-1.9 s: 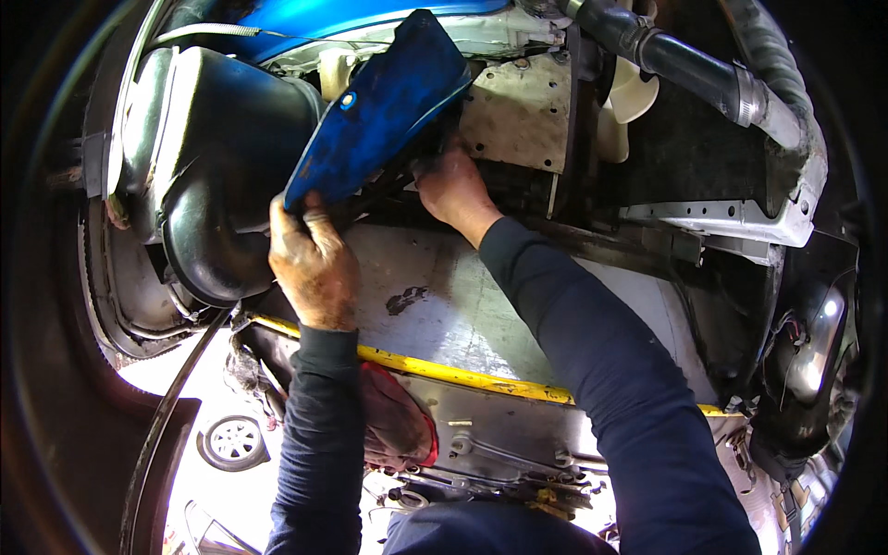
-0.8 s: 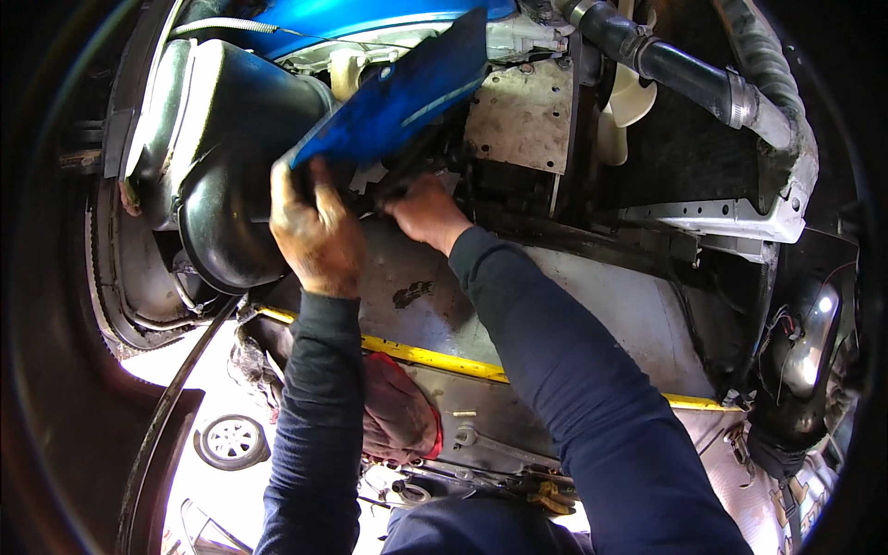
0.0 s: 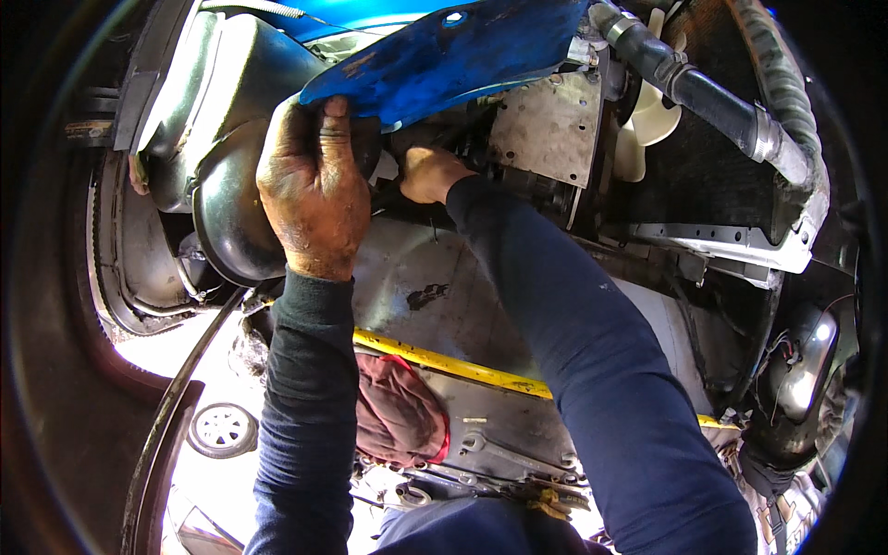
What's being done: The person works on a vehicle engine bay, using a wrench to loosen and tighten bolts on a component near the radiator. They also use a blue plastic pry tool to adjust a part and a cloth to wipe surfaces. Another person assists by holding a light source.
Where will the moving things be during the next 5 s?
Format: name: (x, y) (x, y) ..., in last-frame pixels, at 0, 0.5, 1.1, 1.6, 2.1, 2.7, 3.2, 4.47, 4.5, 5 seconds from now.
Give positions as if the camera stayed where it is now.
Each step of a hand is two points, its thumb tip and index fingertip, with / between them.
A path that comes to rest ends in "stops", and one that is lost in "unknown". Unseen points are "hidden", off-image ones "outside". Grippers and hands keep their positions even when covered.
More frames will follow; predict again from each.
blue painted metal plate: (451, 58) (454, 61) (429, 59) (344, 69) (332, 59) (307, 94) (469, 469) (135, 320) (136, 309) hidden
left hand: (337, 96)/(339, 93) (340, 102)/(343, 97) (267, 147)/(261, 126) (182, 220)/(177, 171) (180, 205)/(172, 164) (154, 330)/(140, 258) outside (142, 324)/(143, 326) (144, 313)/(145, 314) (181, 260)/(182, 255)
right hand: (407, 180)/(415, 171) (447, 214)/(446, 208) (449, 208)/(449, 208) (450, 213)/(449, 205) (419, 198)/(430, 193) (442, 220)/(441, 213) (371, 321)/(366, 307) (403, 488)/(425, 470) (398, 494)/(419, 479) (417, 525)/(428, 520)

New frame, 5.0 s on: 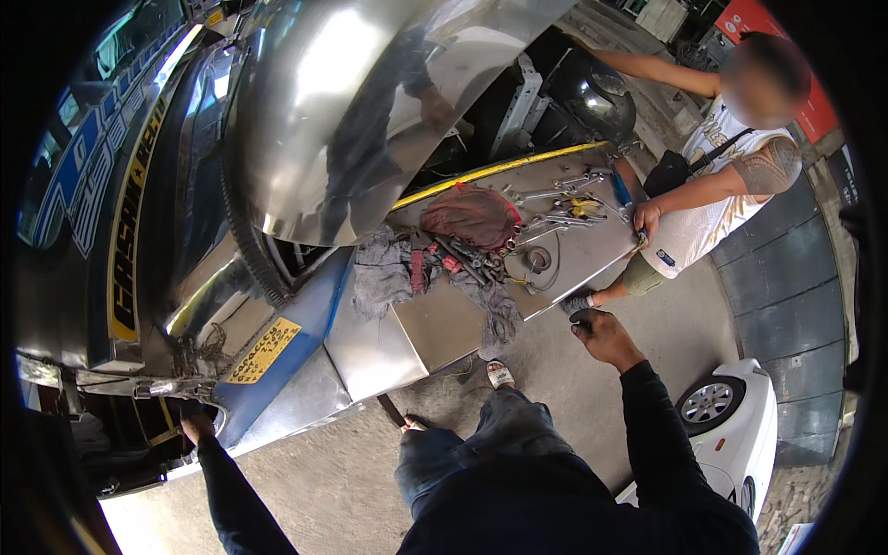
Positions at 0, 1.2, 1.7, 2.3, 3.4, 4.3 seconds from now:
left hand: (195, 406)/(192, 403) (420, 187)/(406, 183) (419, 200)/(407, 198) (410, 177)/(394, 177) (398, 180)/(389, 184) (381, 191)/(374, 201)
right hand: (575, 327)/(575, 319) (517, 157)/(521, 162) (523, 160)/(525, 162) stops

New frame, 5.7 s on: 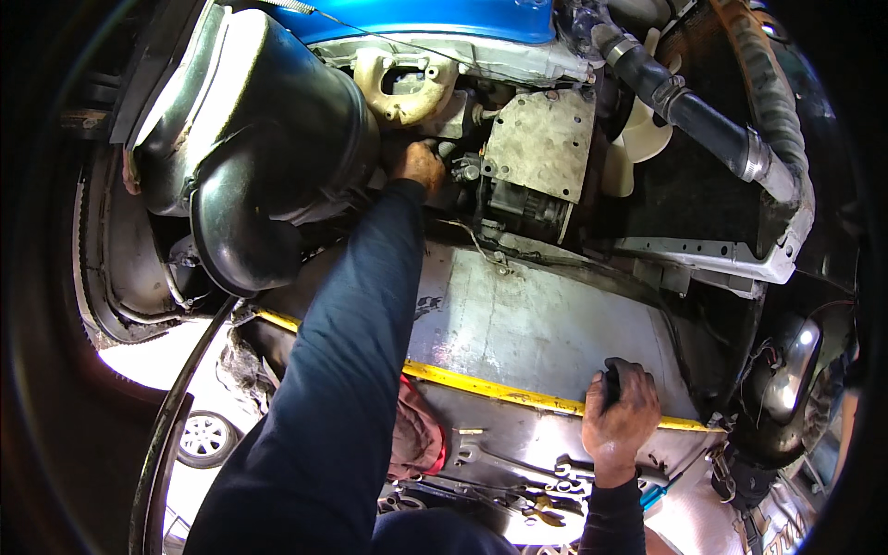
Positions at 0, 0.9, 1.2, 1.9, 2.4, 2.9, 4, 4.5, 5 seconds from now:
left hand: (442, 164)/(435, 154) (464, 160)/(458, 162) (477, 163)/(473, 165) (482, 158)/(474, 161) (490, 151)/(465, 160) (477, 167)/(478, 167) (489, 159)/(481, 149) (492, 164)/(477, 159) (492, 170)/(476, 164)
right hand: (599, 378)/(613, 363) (605, 380)/(615, 376) (601, 381)/(612, 382) (600, 382)/(613, 378) (478, 219)/(490, 216) (487, 225)/(493, 230) (487, 239)/(494, 236) (482, 238)/(502, 238) (492, 245)/(511, 239)

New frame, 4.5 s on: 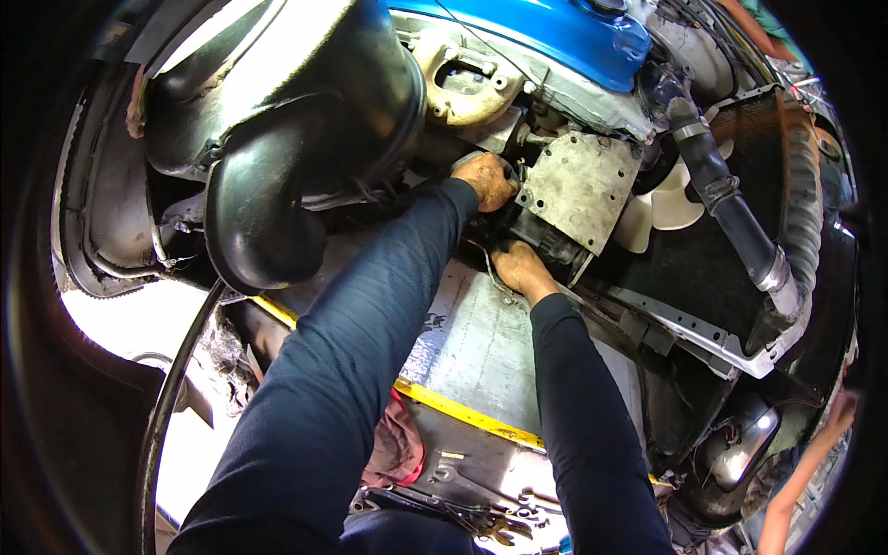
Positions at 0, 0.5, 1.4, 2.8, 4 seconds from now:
left hand: (519, 186)/(504, 175) (518, 193)/(502, 180) (472, 228)/(464, 222) (374, 440)/(380, 411) (290, 504)/(291, 501)
right hand: (489, 255)/(505, 258) (496, 265)/(514, 262) (597, 419)/(608, 395) (595, 402)/(598, 398) (527, 508)/(537, 496)

